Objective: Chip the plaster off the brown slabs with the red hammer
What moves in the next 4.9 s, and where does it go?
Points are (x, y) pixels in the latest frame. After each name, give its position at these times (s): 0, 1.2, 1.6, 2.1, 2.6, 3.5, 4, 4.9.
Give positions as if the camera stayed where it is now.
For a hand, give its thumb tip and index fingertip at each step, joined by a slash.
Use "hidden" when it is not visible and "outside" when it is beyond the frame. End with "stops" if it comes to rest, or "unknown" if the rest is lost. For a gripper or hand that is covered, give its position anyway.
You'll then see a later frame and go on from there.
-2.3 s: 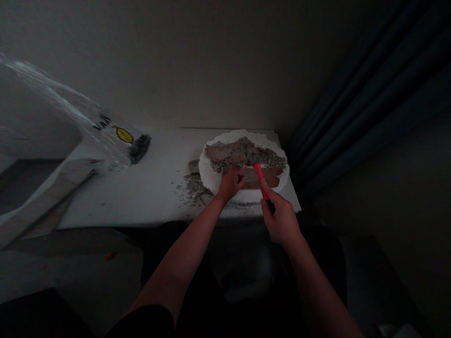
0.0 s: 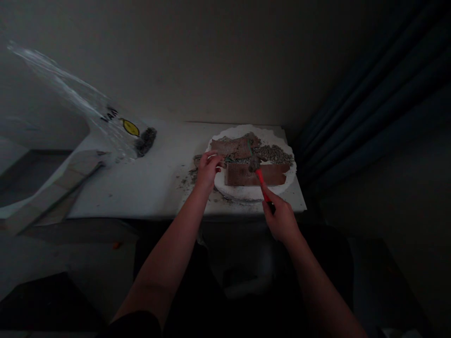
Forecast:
red-handled hammer: (262, 182) (269, 189) (268, 189) (269, 188) (269, 188) (270, 181) stops
left hand: (220, 159)/(217, 153) (208, 199)/(212, 196) (200, 177)/(200, 174) (251, 171)/(250, 173) (252, 171)/(250, 175) (254, 174)/(251, 176) stops
right hand: (265, 205)/(262, 183) (270, 207)/(268, 186) (270, 207)/(268, 186) (271, 206)/(269, 185) (271, 206)/(269, 186) (272, 201)/(270, 178) stops

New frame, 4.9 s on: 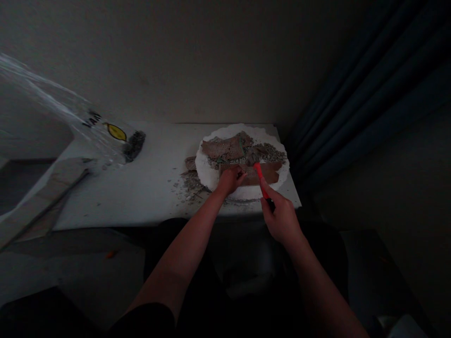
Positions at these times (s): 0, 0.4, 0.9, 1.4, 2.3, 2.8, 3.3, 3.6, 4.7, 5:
red-handled hammer: (261, 179) (263, 175) (263, 176) (259, 184) (256, 186) (258, 189) (256, 191) (256, 192) (266, 186) (271, 185)
left hand: (246, 174)/(243, 177) (246, 174)/(243, 178) (246, 174)/(243, 178) (246, 175)/(244, 177) (236, 173)/(239, 163) (218, 166)/(218, 160) (192, 184)/(192, 186) (197, 199)/(200, 197) (243, 173)/(241, 177) (245, 170)/(242, 176)
right hand: (264, 202)/(261, 176) (263, 200)/(261, 176) (264, 200)/(262, 176) (263, 202)/(259, 180) (259, 204)/(255, 182) (261, 208)/(258, 187) (258, 210)/(255, 190) (259, 209)/(255, 190) (268, 205)/(266, 184) (273, 203)/(271, 183)

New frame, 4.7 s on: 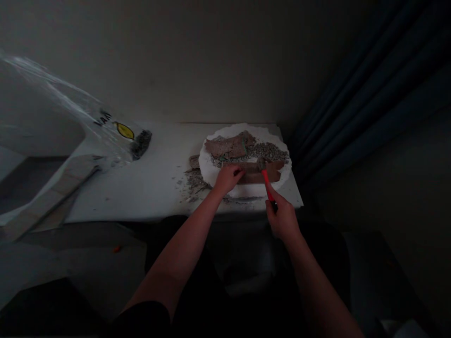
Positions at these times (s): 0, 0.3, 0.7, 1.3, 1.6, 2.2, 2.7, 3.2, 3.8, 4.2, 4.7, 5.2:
left hand: (245, 171)/(243, 176) (247, 168)/(244, 174) (248, 170)/(245, 175) (247, 170)/(246, 174) (250, 170)/(248, 175) (249, 169)/(246, 176) (250, 170)/(247, 176) (251, 172)/(249, 175) (250, 173)/(247, 176) (251, 182)/(246, 167) (216, 171)/(215, 160) (202, 195)/(199, 188)

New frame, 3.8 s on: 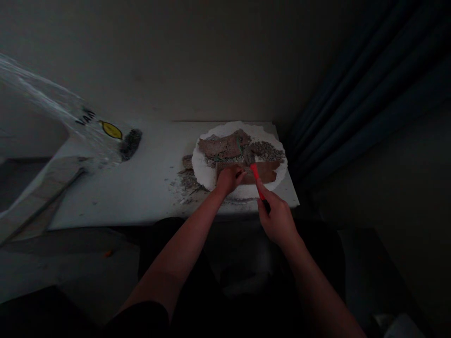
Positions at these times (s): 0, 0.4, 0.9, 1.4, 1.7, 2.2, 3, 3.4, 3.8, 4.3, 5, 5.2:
red-handled hammer: (258, 181) (255, 186) (259, 185) (264, 190) (264, 190) (264, 190) (266, 188) (266, 188) (268, 181) (261, 181) (262, 181) (259, 184)
left hand: (245, 174)/(242, 177) (246, 183)/(241, 168) (209, 173)/(208, 161) (196, 198)/(193, 190) (198, 194)/(195, 189) (219, 169)/(219, 168) (245, 171)/(244, 173) (245, 172)/(245, 173) (246, 172)/(246, 174) (247, 173)/(244, 175) (246, 175)/(244, 176) (243, 176)/(241, 171)
right hand: (261, 202)/(256, 178) (260, 204)/(255, 181) (261, 205)/(258, 182) (265, 207)/(263, 187) (265, 208)/(263, 187) (266, 207)/(264, 186) (267, 207)/(265, 185) (268, 207)/(265, 185) (270, 201)/(268, 178) (265, 201)/(261, 177) (264, 201)/(261, 177) (263, 203)/(259, 180)

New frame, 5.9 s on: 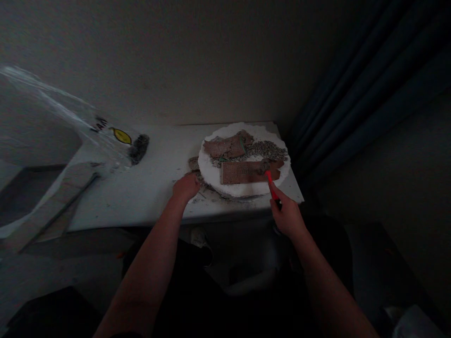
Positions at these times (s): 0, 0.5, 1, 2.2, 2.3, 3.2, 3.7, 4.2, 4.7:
red-handled hammer: (271, 185) (271, 187) (271, 187) (273, 185) (273, 186) (273, 185) (272, 185) (272, 178) (271, 176)
left hand: (199, 183)/(197, 183) (204, 192)/(204, 192) (211, 170)/(212, 170) (250, 167)/(253, 165) (252, 169)/(254, 168) (251, 168)/(251, 170) stops
right hand: (273, 200)/(271, 181) (272, 202)/(270, 182) (272, 202)/(270, 182) (275, 203)/(272, 181) (275, 202)/(272, 181) (275, 202)/(272, 181) (275, 202)/(272, 181) (273, 195)/(271, 172) (272, 195)/(270, 171)

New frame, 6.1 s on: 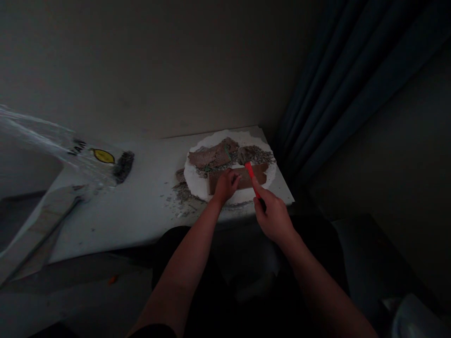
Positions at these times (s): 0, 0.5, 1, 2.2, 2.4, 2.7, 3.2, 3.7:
red-handled hammer: (254, 180) (252, 184) (253, 183) (253, 180) (250, 190) (249, 185) (253, 193) (254, 194)
left hand: (239, 177)/(238, 180) (239, 178)/(238, 181) (240, 178)/(238, 181) (239, 180)/(235, 171) (238, 186)/(234, 176) (238, 186)/(235, 177) (183, 179)/(182, 174) (192, 210)/(194, 211)
right hand: (255, 201)/(251, 178) (255, 203)/(249, 181) (257, 203)/(252, 180) (256, 203)/(251, 179) (254, 206)/(248, 185) (253, 205)/(247, 183) (257, 210)/(252, 190) (257, 210)/(252, 191)

